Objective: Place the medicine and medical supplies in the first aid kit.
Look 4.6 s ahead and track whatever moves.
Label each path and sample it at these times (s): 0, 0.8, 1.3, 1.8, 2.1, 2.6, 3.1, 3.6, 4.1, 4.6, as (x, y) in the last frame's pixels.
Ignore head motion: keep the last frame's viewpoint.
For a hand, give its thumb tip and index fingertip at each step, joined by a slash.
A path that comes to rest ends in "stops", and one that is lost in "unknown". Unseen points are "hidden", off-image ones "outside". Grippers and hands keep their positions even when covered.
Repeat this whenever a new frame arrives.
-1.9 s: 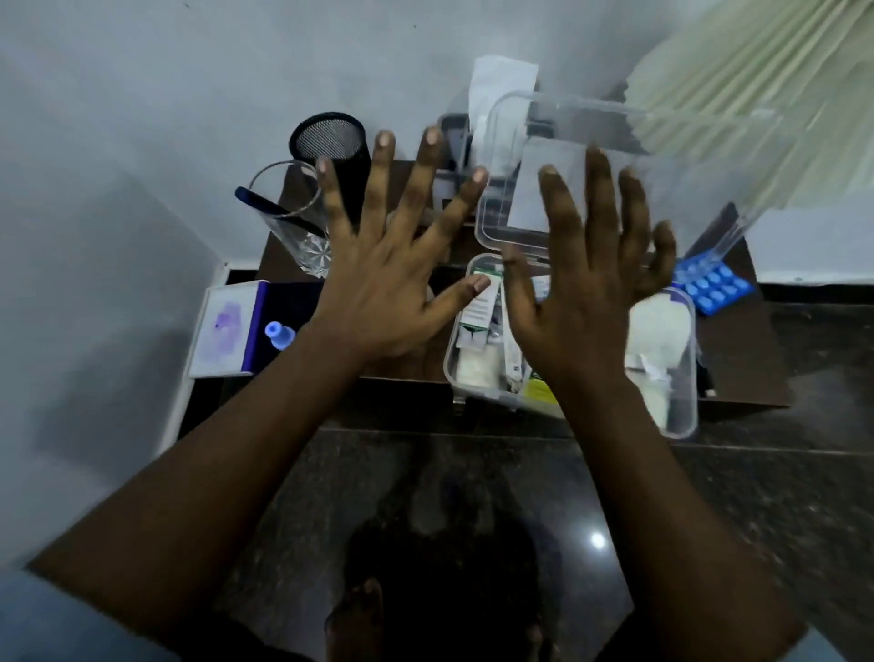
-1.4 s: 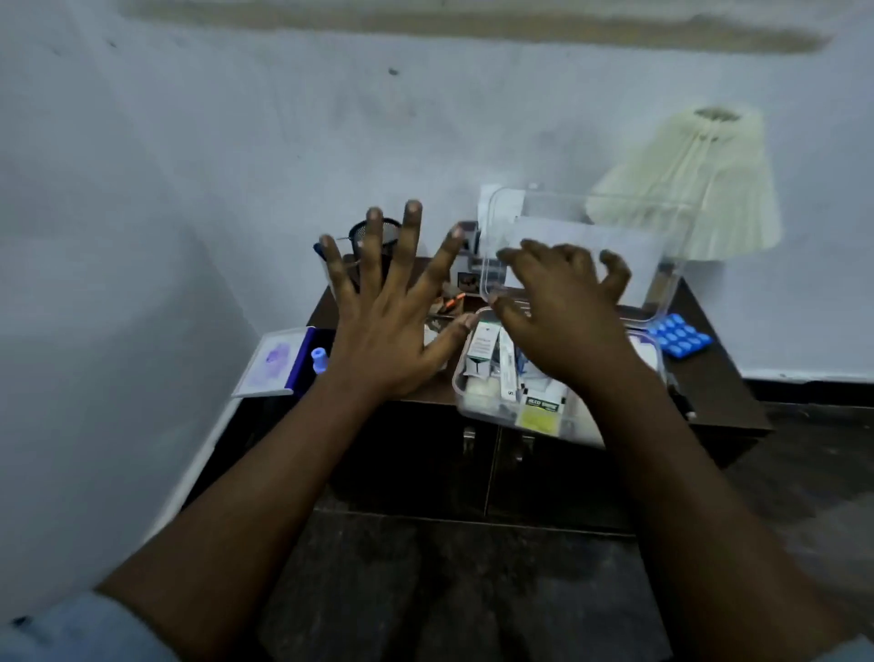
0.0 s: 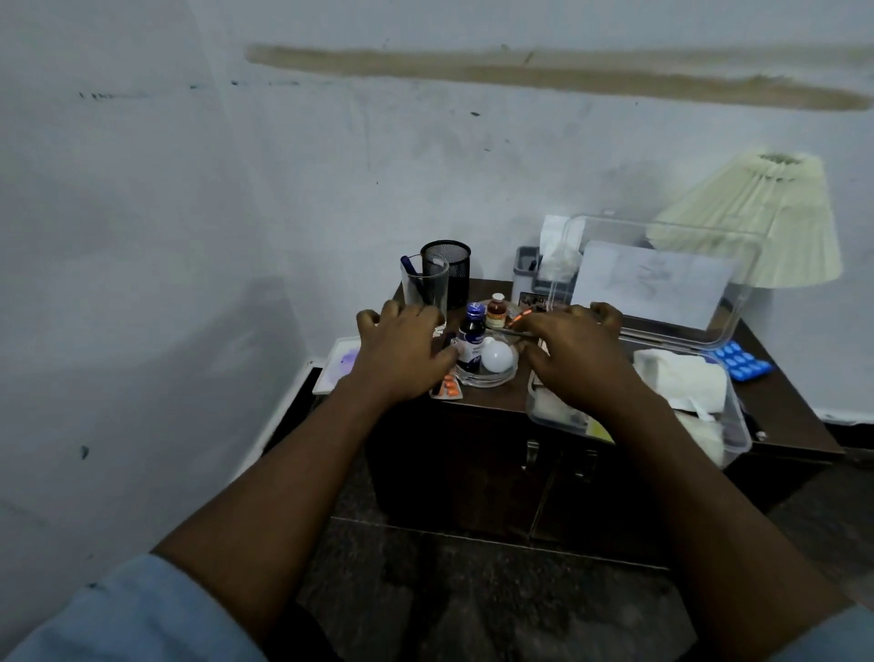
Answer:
dark medicine bottle with blue cap: (471, 341) (590, 337) (668, 355) (634, 388) stops
small amber bottle with white cap: (497, 311) (497, 311) (497, 311) (497, 311) (497, 311) (497, 311) (497, 311) (539, 320) (597, 332) (601, 387)
left hand: (460, 343)/(440, 327) (594, 314)/(588, 292) (625, 373)/(624, 356) (599, 361)/(611, 357) (595, 361)/(608, 358) (485, 311)/(492, 305) (484, 328)/(493, 320) (502, 312)/(511, 309) (591, 325)/(582, 291) (598, 400)/(602, 380)
right hand: (530, 341)/(518, 332) (650, 342)/(643, 297) (657, 362)/(675, 335) (618, 375)/(636, 360) (624, 374)/(625, 368) (636, 346)/(639, 354) (629, 333)/(622, 337) (656, 329)/(646, 337) (630, 344)/(627, 307) (618, 397)/(611, 391)

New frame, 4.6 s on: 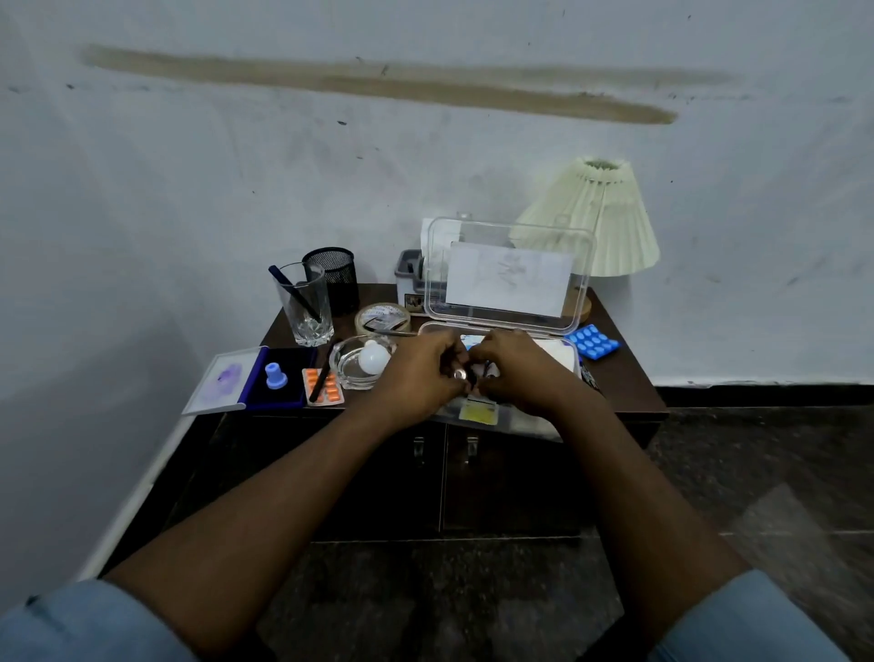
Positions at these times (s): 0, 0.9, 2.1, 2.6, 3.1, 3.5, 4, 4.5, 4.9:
blister pack of orange pills: (384, 321) (384, 321) (407, 285) (474, 315) (448, 367) (439, 376) (512, 353) (542, 408) (538, 417)
left hand: (460, 389)/(461, 370) (355, 330)/(360, 320) (385, 293)/(392, 288) (445, 319)/(447, 317) (423, 357)/(420, 352) (419, 362)/(424, 344) (484, 343)/(483, 350) (520, 386)/(510, 382) (516, 389)/(515, 386)
right hand: (480, 384)/(474, 379) (453, 366)/(465, 367) (485, 318)/(475, 317) (504, 311)/(499, 309) (475, 378)/(471, 362) (469, 377)/(464, 382) (542, 347)/(538, 348) (556, 384)/(551, 380) (554, 372)/(546, 375)

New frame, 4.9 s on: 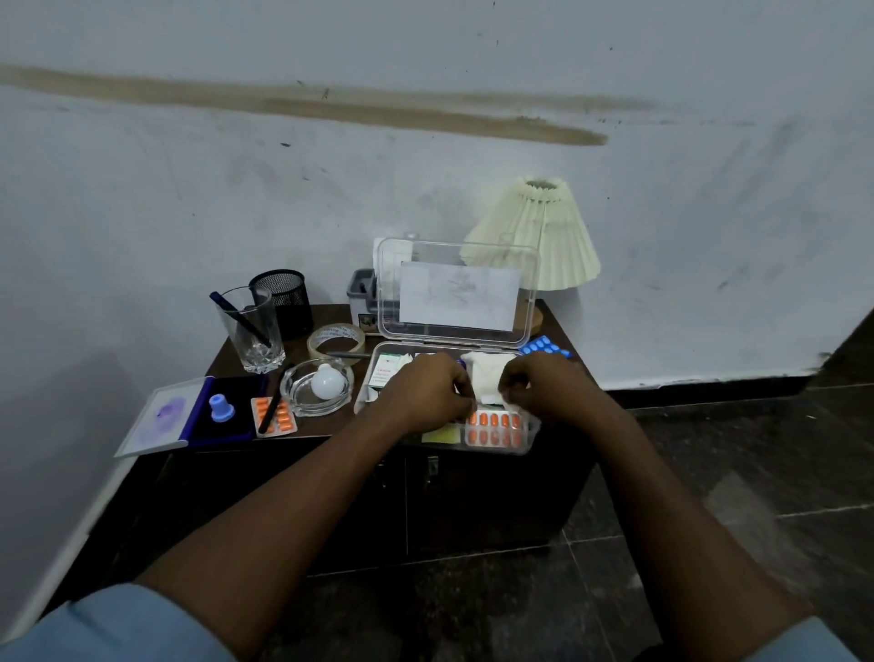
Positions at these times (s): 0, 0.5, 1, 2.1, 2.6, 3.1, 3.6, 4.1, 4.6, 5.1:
blister pack of orange pills: (273, 416) (273, 416) (241, 425) (301, 364) (434, 359) (494, 416) (502, 422) (498, 432) (498, 432) hidden
blue blister pack: (544, 348) (544, 348) (544, 348) (544, 348) (544, 348) (544, 348) (539, 353) (560, 367) (492, 403) (496, 415)
left hand: (472, 405)/(471, 403) (338, 364)/(329, 363) (254, 412)/(256, 398) (290, 351)/(293, 380) (410, 360)/(412, 353) (477, 405)/(477, 397) (484, 413)/(487, 397) (462, 387)/(469, 379) (468, 374)/(468, 372) (453, 377)/(454, 374)
right hand: (507, 386)/(501, 389) (412, 365)/(401, 369) (278, 441)/(277, 420) (363, 345)/(342, 337) (463, 358)/(465, 344) (516, 400)/(521, 397) (559, 363)/(553, 352) (572, 371)/(583, 354) (508, 387)/(501, 376) (510, 362)/(514, 357)

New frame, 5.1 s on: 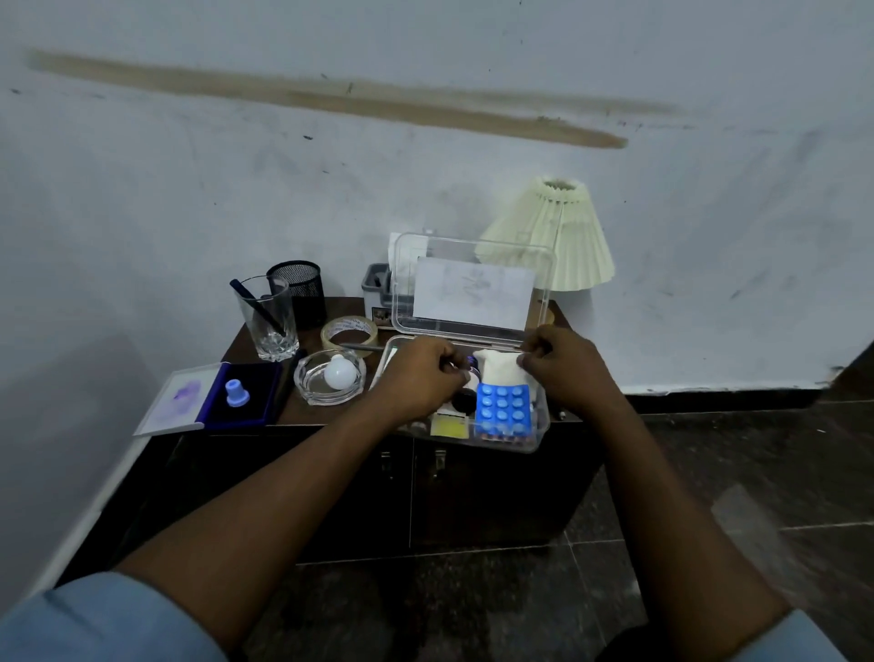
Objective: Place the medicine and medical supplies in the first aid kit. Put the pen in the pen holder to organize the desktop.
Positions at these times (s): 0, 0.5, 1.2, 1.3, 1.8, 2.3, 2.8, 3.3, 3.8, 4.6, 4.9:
blue blister pack: (503, 411) (503, 411) (503, 411) (503, 411) (510, 372) (499, 272) (515, 361) (512, 409) hidden hidden (545, 407)
clear plastic first aid box: (460, 393) (460, 393) (458, 392) (459, 391) (456, 352) (442, 255) (460, 353) (463, 385) (490, 382) (498, 382) (498, 382)
marker with bright blue cap: (553, 398) (553, 398) (553, 398) (553, 398) (553, 398) (553, 398) (533, 378) (510, 354) (483, 326) (369, 349) (393, 376)
left hand: (464, 373)/(465, 370) (357, 360)/(357, 379) (371, 374)/(379, 404) (376, 388)/(377, 403) (383, 354)/(367, 355) (340, 220)/(339, 242) (386, 355)/(384, 360) (390, 388)/(386, 389) (440, 378)/(423, 388) (379, 363)/(376, 370) (392, 364)/(384, 369)
right hand: (521, 360)/(525, 356) (531, 340)/(532, 314) (528, 362)/(534, 374) (519, 371)/(532, 376) (526, 351)/(527, 338) (535, 252)/(527, 258) (544, 339)/(523, 342) (554, 390)/(570, 397) (525, 337)/(521, 341) (529, 345)/(530, 345) (586, 393)/(592, 382)

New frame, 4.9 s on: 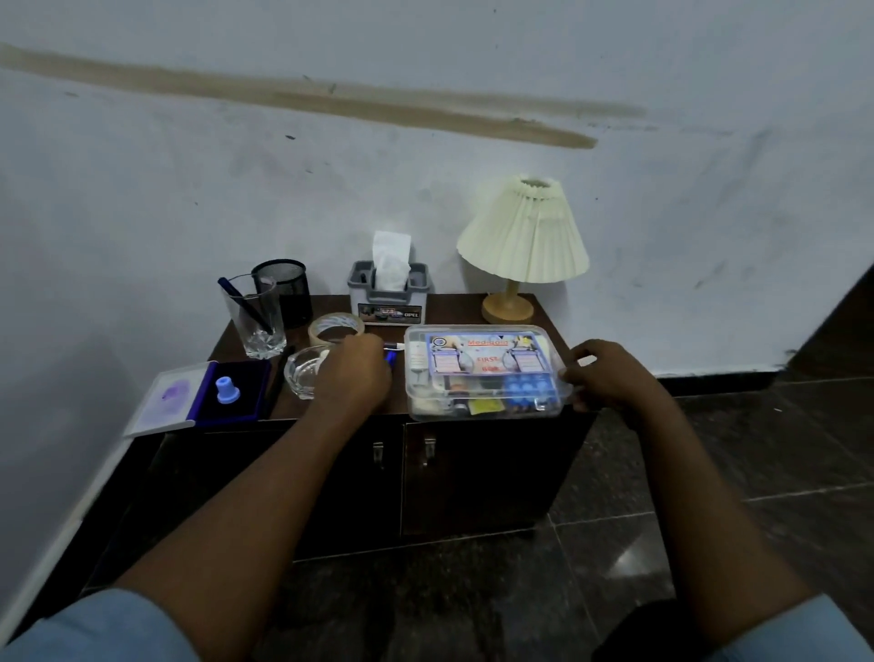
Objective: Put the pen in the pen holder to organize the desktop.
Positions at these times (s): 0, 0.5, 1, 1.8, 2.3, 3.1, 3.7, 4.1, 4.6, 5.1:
blue blister pack: (529, 392) (530, 386) (528, 385) (526, 383) (528, 383) (577, 383) (586, 381) stops
clear plastic first aid box: (485, 370) (485, 365) (485, 365) (485, 365) (485, 363) (534, 361) stops
marker with bright blue cap: (389, 362) (408, 376) (408, 376) (408, 376) (408, 376) (408, 376) (382, 372) (370, 369) (300, 293) (271, 273)
grey pen with white tip: (391, 347) (391, 347) (391, 347) (391, 347) (391, 347) (391, 347) (391, 347) (391, 347) (352, 336) (306, 306)
left hand: (382, 356)/(373, 361) (454, 375)/(447, 351) (462, 394)/(455, 353) (464, 400)/(455, 353) (464, 406)/(434, 355) (505, 396)/(494, 351) (400, 347)/(383, 361) (382, 399)/(357, 392) (308, 324)/(300, 340) (270, 319)/(280, 328)
right hand: (565, 377)/(571, 367) (559, 380)/(542, 357) (538, 404)/(539, 364) (532, 404)/(538, 362) (533, 406)/(556, 346) (600, 361)/(614, 353) (508, 334)/(505, 315) (394, 353)/(391, 347) (400, 350)/(397, 348) (366, 305)/(361, 305)

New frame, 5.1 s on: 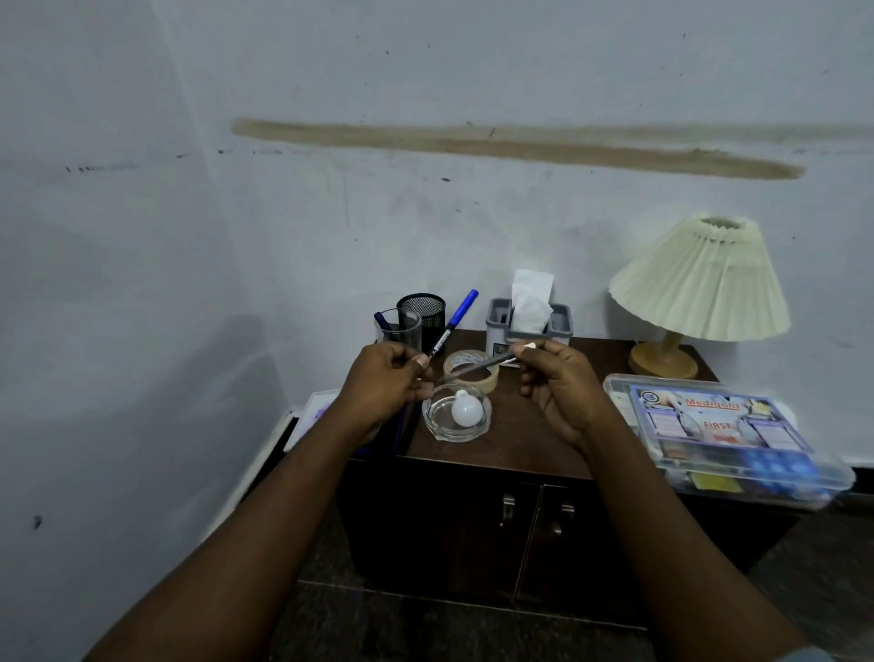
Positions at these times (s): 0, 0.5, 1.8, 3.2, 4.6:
marker with bright blue cap: (451, 326) (473, 359) (498, 343) (537, 352) (518, 354)
grey pen with white tip: (485, 364) (475, 369) (501, 357) (534, 366) (512, 372)
dark navy pen: (386, 328) (386, 328) (405, 312) (521, 360) (502, 347)
black pen: (406, 423) (406, 423) (406, 423) hidden (492, 363)
left hand: (419, 358)/(427, 368) (445, 383)/(445, 389) (390, 259)/(393, 238) (419, 403)/(413, 403) (498, 365)/(499, 360)
right hand: (515, 352)/(510, 351) (504, 349)/(499, 350) (520, 336)/(516, 327) (545, 336)/(544, 335) (513, 349)/(513, 346)

